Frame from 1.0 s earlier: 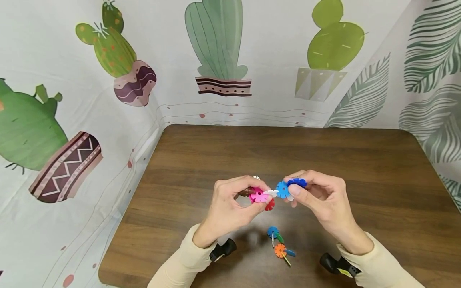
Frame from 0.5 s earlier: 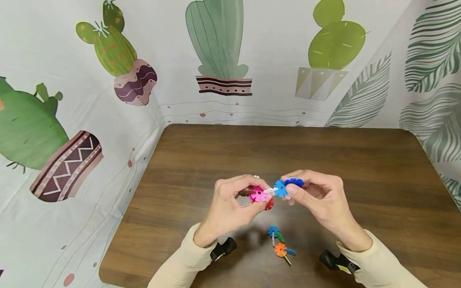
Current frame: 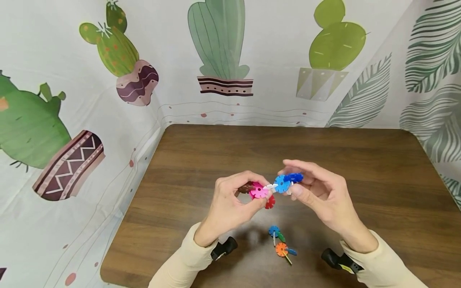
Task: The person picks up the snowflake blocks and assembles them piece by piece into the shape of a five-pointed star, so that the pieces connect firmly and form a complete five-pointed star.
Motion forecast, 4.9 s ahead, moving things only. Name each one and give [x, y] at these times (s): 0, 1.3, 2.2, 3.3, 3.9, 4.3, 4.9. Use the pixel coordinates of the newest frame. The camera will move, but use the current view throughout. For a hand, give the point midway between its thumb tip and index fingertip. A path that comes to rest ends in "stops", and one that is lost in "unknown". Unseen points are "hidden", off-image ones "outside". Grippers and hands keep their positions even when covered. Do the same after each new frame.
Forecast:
multicolored snowflake block chain: [261, 192] [264, 196] [266, 199] [257, 191] [244, 188] [232, 180] [229, 180]
dark blue and white snowflake pair: [292, 179] [285, 180] [269, 191] [247, 176] [231, 171] [218, 164] [216, 164]
dark blue snowflake block: hidden hidden hidden hidden [246, 177] [246, 177] [259, 179]
left hand: [270, 193] [275, 192] [276, 197] [253, 183] [237, 176] [224, 168] [222, 168]
right hand: [291, 178] [291, 179] [271, 191] [282, 165] [270, 167] [265, 174] [254, 183]

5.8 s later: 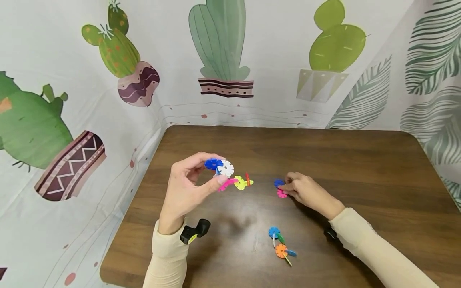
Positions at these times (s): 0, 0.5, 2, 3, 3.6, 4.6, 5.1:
multicolored snowflake block chain: [232, 182] [231, 183] [241, 189] [254, 200] [258, 201] [263, 206] [261, 209]
dark blue and white snowflake pair: [220, 166] [219, 166] [233, 172] [248, 181] [252, 182] [254, 185] [257, 186]
dark blue snowflake block: [279, 184] [289, 188] [286, 189] [284, 199] [276, 206] hidden hidden
pink snowflake block: [282, 194] [292, 198] [294, 202] stops
left hand: [225, 171] [226, 172] [237, 177] [253, 188] [258, 190] [261, 193] [263, 196]
right hand: [283, 190] [294, 192] [288, 190] [281, 191] [273, 196] stops

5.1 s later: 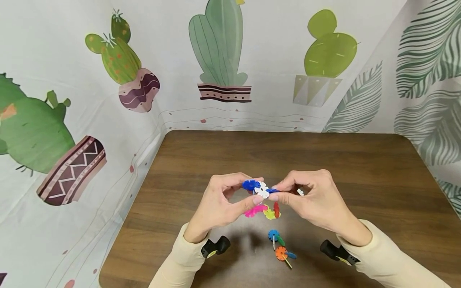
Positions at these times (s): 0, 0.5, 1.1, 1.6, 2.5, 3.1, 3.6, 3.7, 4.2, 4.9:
multicolored snowflake block chain: [260, 210] [258, 233] [258, 233] [258, 233] [259, 231] [260, 233] [262, 219] [263, 216] [275, 214] [280, 211]
dark blue and white snowflake pair: [256, 187] [256, 185] [259, 188] [269, 197] [306, 180] [307, 177] [308, 175] [307, 175] [299, 179] [296, 179]
dark blue snowflake block: [272, 190] [271, 189] [270, 192] [282, 191] [310, 191] [310, 188] [310, 188] [309, 188] [303, 190] [301, 192]
left hand: [261, 197] [261, 194] [265, 194] [276, 204] [264, 255] [262, 245] [266, 220] [266, 215] [275, 202] [282, 198]
right hand: [273, 199] [274, 196] [274, 192] [274, 197] [313, 182] [316, 180] [314, 178] [313, 178] [307, 181] [303, 182]

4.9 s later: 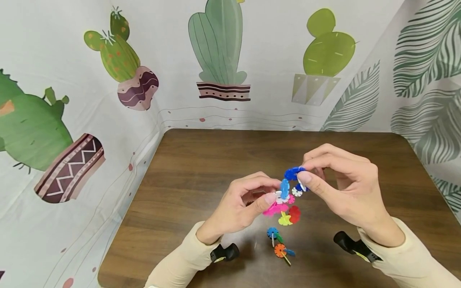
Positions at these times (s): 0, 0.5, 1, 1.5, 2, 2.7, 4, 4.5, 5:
multicolored snowflake block chain: [279, 207] [281, 206] [278, 209] [274, 206] [274, 203] [272, 202] [257, 192] stops
dark blue and white snowflake pair: [295, 175] [292, 178] [286, 182] [283, 184] [275, 187] [261, 179] [240, 169] stops
dark blue snowflake block: [300, 187] [299, 190] [296, 194] [293, 196] [285, 196] [278, 184] [261, 173] stops
light blue, white and green snowflake cluster: [274, 235] [274, 235] [274, 235] [274, 235] [274, 235] [274, 235] [273, 234] [273, 212] [294, 179]
left hand: [282, 194] [283, 193] [285, 199] [282, 200] [283, 203] [279, 194] [261, 182] stops
right hand: [302, 177] [299, 179] [292, 186] [288, 185] [281, 184] [286, 191] [276, 235] [284, 219] [304, 191]

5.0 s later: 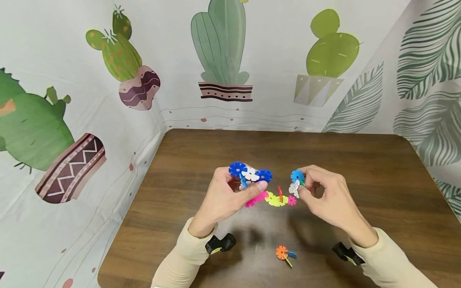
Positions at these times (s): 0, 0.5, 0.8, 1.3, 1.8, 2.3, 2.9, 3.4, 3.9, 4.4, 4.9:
multicolored snowflake block chain: [260, 196] [265, 201] [268, 205] [269, 207] [269, 207] [270, 209] stops
dark blue and white snowflake pair: [243, 172] [251, 176] [254, 179] [256, 181] [257, 182] [258, 184] [257, 188] [257, 189] stops
dark blue snowflake block: [264, 176] [270, 181] [273, 184] [275, 187] [275, 187] [276, 190] stops
light blue, white and green snowflake cluster: [297, 182] [304, 170] [302, 174] [299, 179] [298, 184] [298, 186] [298, 186] [298, 188] [297, 189] stops
left hand: [264, 186] [271, 191] [275, 195] [276, 195] [277, 197] [277, 201] [277, 202] stops
right hand: [307, 193] [311, 172] [303, 174] [300, 179] [302, 184] [304, 183] [305, 183] [304, 186] [303, 187] [302, 189] [301, 191]

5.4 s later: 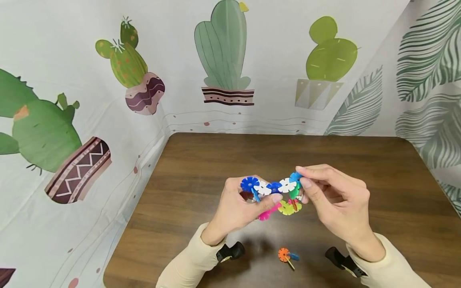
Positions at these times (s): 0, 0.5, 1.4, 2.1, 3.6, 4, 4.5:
multicolored snowflake block chain: [272, 208] [273, 203] [283, 197] [277, 202] [268, 194] stops
dark blue and white snowflake pair: [256, 186] [257, 187] [261, 187] [256, 198] [237, 193] stops
dark blue snowflake block: [274, 188] [276, 189] [279, 183] [263, 195] [247, 189] stops
pink snowflake block: [295, 204] [295, 204] [295, 204] [295, 204] [294, 202] [298, 191] [308, 175]
light blue, white and green snowflake cluster: [292, 183] [294, 180] [291, 176] [273, 187] [257, 181] stops
left hand: [278, 199] [284, 198] [282, 186] [280, 192] [264, 186] stops
right hand: [300, 180] [302, 176] [294, 170] [277, 181] [294, 205] [298, 193] [307, 180]

